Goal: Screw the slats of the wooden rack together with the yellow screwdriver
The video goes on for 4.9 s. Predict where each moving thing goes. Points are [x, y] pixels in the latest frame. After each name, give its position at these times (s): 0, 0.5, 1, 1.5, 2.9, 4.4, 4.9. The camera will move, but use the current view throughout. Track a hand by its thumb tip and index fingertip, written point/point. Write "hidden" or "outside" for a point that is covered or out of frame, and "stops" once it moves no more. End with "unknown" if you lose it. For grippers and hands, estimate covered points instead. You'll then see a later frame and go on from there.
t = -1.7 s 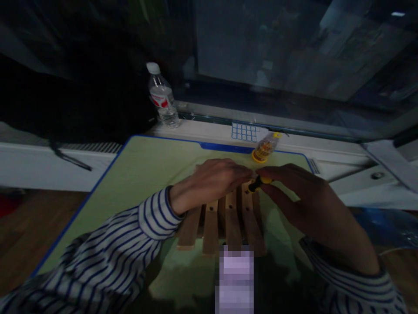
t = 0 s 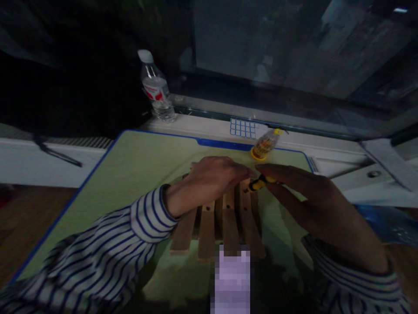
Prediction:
left hand: [246, 179]/[247, 177] [246, 179]/[250, 177] [245, 179]/[251, 176] [246, 179]/[251, 173] [248, 180]/[251, 177] [252, 189]/[249, 180] [250, 192]/[251, 182]
right hand: [272, 191]/[257, 171] [267, 190]/[259, 176] [261, 189]/[264, 181] [260, 186]/[259, 173] [260, 186]/[259, 170] [264, 182]/[257, 162] [260, 186]/[260, 176]

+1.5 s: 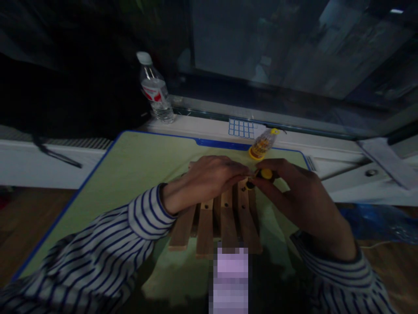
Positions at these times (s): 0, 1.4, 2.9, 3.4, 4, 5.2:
left hand: [243, 178]/[249, 172] [245, 179]/[248, 176] [249, 188]/[246, 179] [248, 190]/[248, 181] stops
right hand: [256, 184]/[256, 172] [257, 184]/[255, 169] [260, 180]/[254, 161] [257, 184]/[257, 174] [263, 184]/[255, 173] [263, 185]/[254, 176]

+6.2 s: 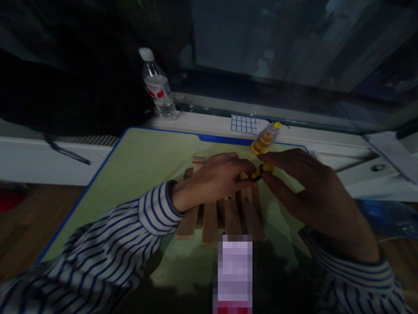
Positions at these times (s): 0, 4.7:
left hand: [253, 184]/[253, 175] [237, 249]/[252, 236]
right hand: [267, 179]/[259, 162] [264, 176]/[259, 172]

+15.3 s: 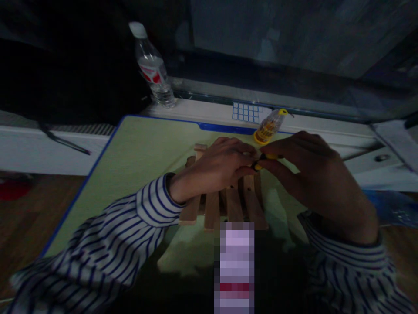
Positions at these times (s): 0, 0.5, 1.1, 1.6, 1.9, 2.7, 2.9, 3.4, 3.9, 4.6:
left hand: [255, 173]/[259, 167] [243, 165]/[259, 158] [241, 166]/[258, 159] [243, 166]/[259, 158] [241, 167]/[259, 158] [241, 167]/[258, 158] [240, 167]/[257, 158] [250, 174]/[251, 162] [256, 174]/[252, 165] [255, 174]/[256, 168]
right hand: [265, 166]/[261, 156] [266, 167]/[257, 155] [269, 170]/[259, 154] [265, 170]/[263, 156] [265, 167]/[263, 156] [265, 169]/[256, 154] [263, 169]/[258, 157] [262, 169]/[261, 157] [259, 170]/[253, 151] [266, 167]/[256, 154]

